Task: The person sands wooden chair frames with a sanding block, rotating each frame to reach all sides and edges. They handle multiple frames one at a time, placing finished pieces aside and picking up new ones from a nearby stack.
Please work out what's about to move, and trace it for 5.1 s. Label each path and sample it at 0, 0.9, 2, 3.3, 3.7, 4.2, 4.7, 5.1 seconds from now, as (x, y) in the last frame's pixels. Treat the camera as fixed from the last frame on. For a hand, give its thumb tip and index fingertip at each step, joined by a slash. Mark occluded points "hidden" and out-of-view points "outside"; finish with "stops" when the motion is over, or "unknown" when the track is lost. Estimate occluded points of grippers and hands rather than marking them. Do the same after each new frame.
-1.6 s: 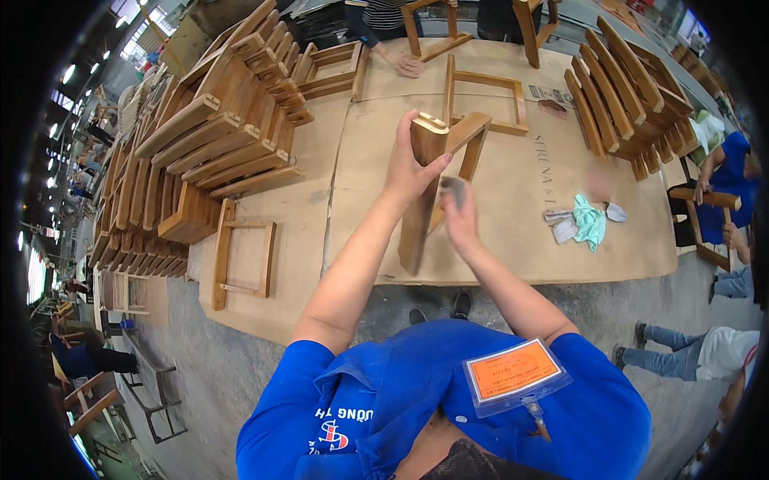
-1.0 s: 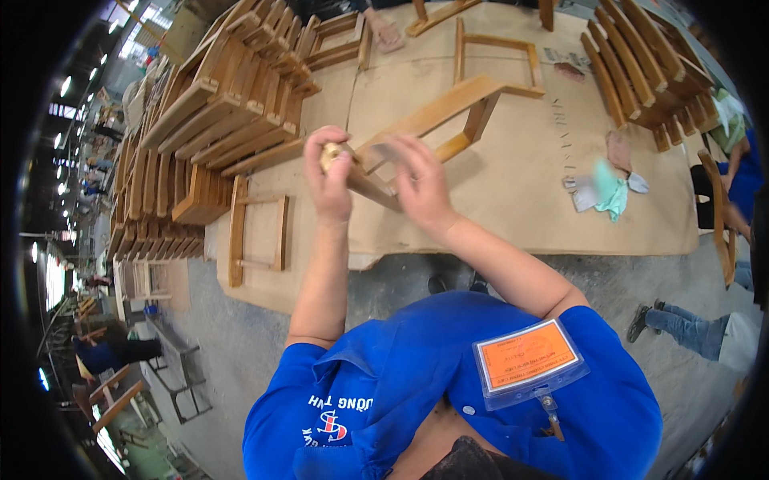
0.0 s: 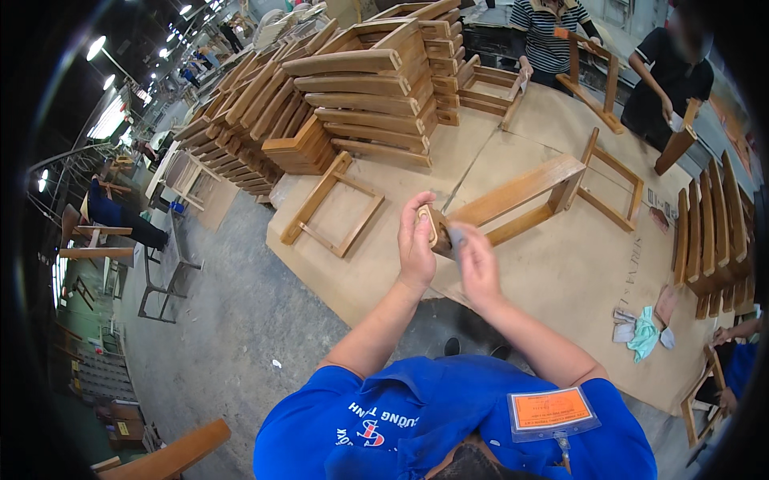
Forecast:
wooden chair side frame: (505, 204) (509, 202) (490, 196) (466, 197) (460, 192) (450, 190) (447, 191) (454, 191)
grey sanding block: (455, 236) (452, 223) (440, 242) (433, 258) (429, 259) (435, 249) (423, 246) (446, 250)
left hand: (424, 217)/(428, 195) (444, 237)/(440, 204) (423, 224)/(421, 198) (387, 211)/(388, 230) (380, 216)/(382, 233) (370, 220)/(373, 234) (368, 221)/(370, 234) (364, 221)/(368, 235)
right hand: (462, 236)/(454, 221) (456, 226)/(456, 234) (446, 254)/(435, 235) (441, 264)/(433, 248) (438, 267)/(430, 250) (433, 258)/(420, 241) (429, 253)/(417, 240) (447, 256)/(438, 245)

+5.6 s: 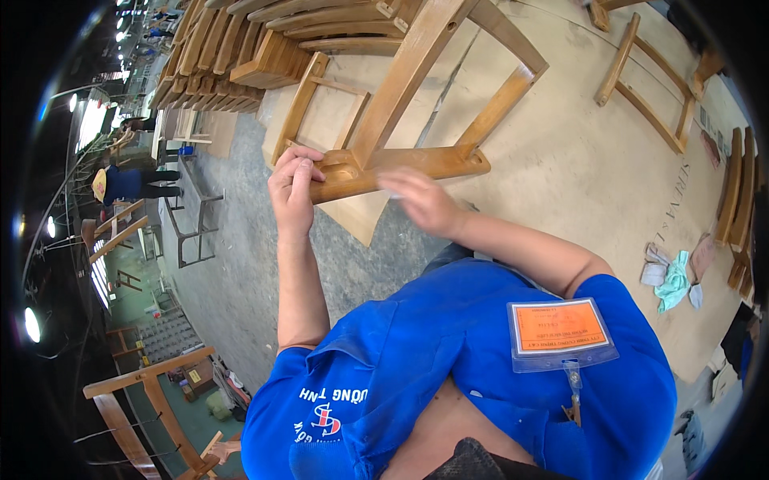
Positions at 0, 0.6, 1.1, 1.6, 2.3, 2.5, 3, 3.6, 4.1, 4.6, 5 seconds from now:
wooden chair side frame: (430, 102) (429, 110) (423, 115) (421, 114) (415, 111) (425, 109) (433, 105) (421, 116) (417, 115) (402, 116) (394, 113)
grey sanding block: (390, 191) (434, 184) (447, 170) (390, 189) (411, 176) (417, 173) (429, 165) (458, 176) (477, 175) (457, 172) (461, 169)
left hand: (308, 164)/(319, 178) (299, 185)/(311, 200) (301, 207)/(317, 220) (303, 208)/(319, 221) (305, 207)/(321, 219) (307, 206)/(324, 220) (309, 199)/(327, 213) (298, 204)/(315, 217) (294, 200)/(312, 213) (288, 202)/(302, 213) (300, 198)/(310, 209)
right hand: (406, 199)/(384, 184) (438, 186)/(424, 167) (443, 180)/(438, 170) (417, 195)/(402, 184) (433, 170)/(432, 169) (435, 168)/(436, 169) (443, 164)/(443, 168) (463, 191)/(456, 173) (473, 189)/(471, 169) (470, 190)/(466, 162) (469, 185)/(466, 159)

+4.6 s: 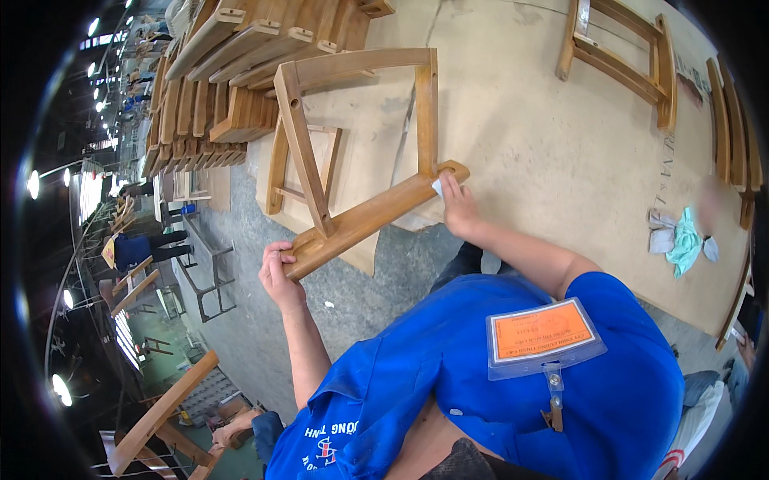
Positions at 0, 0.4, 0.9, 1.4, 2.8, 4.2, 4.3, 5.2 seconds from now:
wooden chair side frame: (364, 150) (354, 150) (371, 155) (383, 162) (489, 142) stops
grey sanding block: (439, 187) (443, 183) (465, 114) (471, 133) (561, 179) (568, 178) (582, 182) (550, 194)
left hand: (277, 255)/(292, 263) (287, 250)/(299, 258) (302, 257)/(291, 239) (307, 235)/(296, 227) (478, 125)/(460, 107) (474, 116)/(459, 101) (473, 117)/(458, 101) (481, 114)/(467, 99)
right hand: (455, 202)/(445, 176) (454, 196)/(446, 172) (458, 108)/(456, 96) (460, 126)/(463, 108) (563, 188)/(549, 169) (570, 191)/(566, 169) (579, 191)/(576, 170) (554, 206)/(546, 185)

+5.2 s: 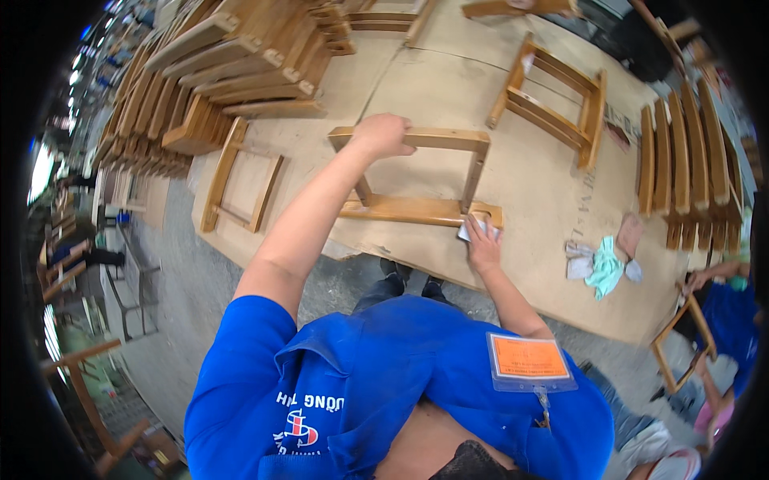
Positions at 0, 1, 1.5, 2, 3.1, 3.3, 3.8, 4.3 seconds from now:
wooden chair side frame: (415, 178) (388, 190) (363, 180) (278, 206) (257, 178) (258, 178) (254, 186) (254, 185)
grey sanding block: (470, 230) (466, 184) (424, 177) (378, 135) (465, 224) (463, 224) (455, 219) (455, 221)
left hand: (411, 151)/(402, 138) (366, 174)/(343, 157) (390, 221)/(393, 194) (321, 251)/(312, 224) (283, 203)/(284, 195) stops
right hand: (474, 241)/(467, 222) (449, 199)/(459, 167) (407, 205)/(417, 169) (366, 163)/(368, 125) (453, 241)/(464, 220) (451, 239)/(462, 218) (443, 234)/(454, 213) (443, 237)/(453, 216)

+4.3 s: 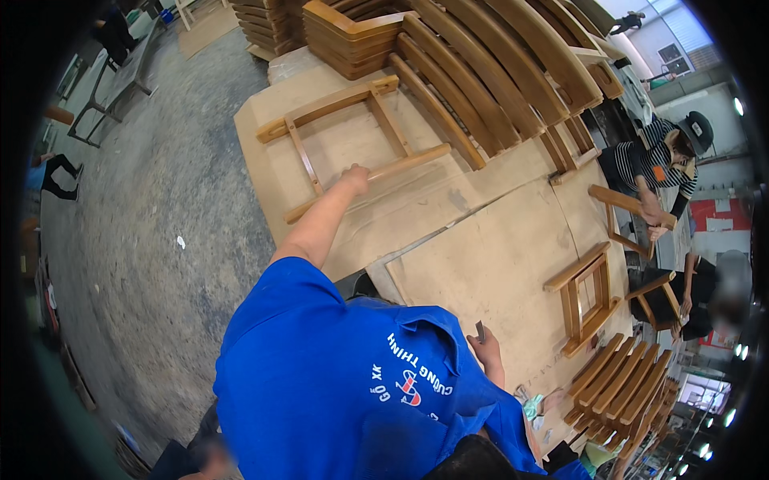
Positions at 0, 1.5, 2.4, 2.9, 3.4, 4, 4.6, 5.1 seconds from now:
grey sanding block: (481, 332) (464, 358) (541, 328) (572, 301) (569, 296) (623, 350) (544, 315) (515, 347)
wooden chair side frame: (586, 296) (586, 296) (586, 296) (587, 294) (585, 289) (622, 330) (537, 308) (461, 292)
left hand: (362, 188)/(364, 178) (402, 313)/(392, 306) (410, 334)/(401, 328) (327, 332)/(319, 330) (329, 329)/(323, 325) (481, 349)/(494, 325) (491, 319)/(486, 294) (439, 304)/(433, 303)
right hand: (467, 338)/(479, 326) (453, 362)/(454, 352) (530, 331)/(541, 322) (567, 310)/(576, 302) (571, 306)/(571, 303) (629, 336)/(627, 328) (541, 303)/(552, 291) (517, 339)/(514, 335)

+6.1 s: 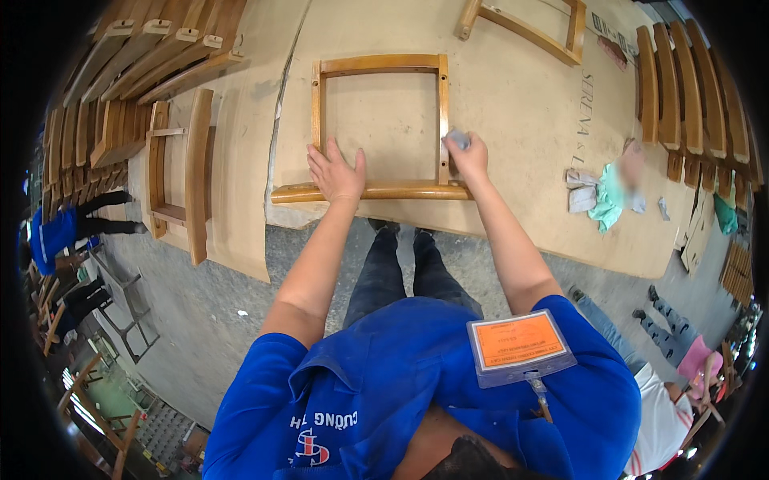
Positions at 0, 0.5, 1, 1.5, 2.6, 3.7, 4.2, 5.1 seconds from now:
grey sanding block: (457, 142) (452, 113) (446, 103) (445, 120) (454, 55) (466, 62) (461, 50) (457, 145)
right hand: (445, 135)/(460, 142) (439, 113)/(457, 116) (436, 104)/(452, 108) (435, 119)/(451, 119) (441, 62)/(459, 65) (447, 63)/(464, 65) (444, 57)/(459, 58) (444, 160)/(459, 156)

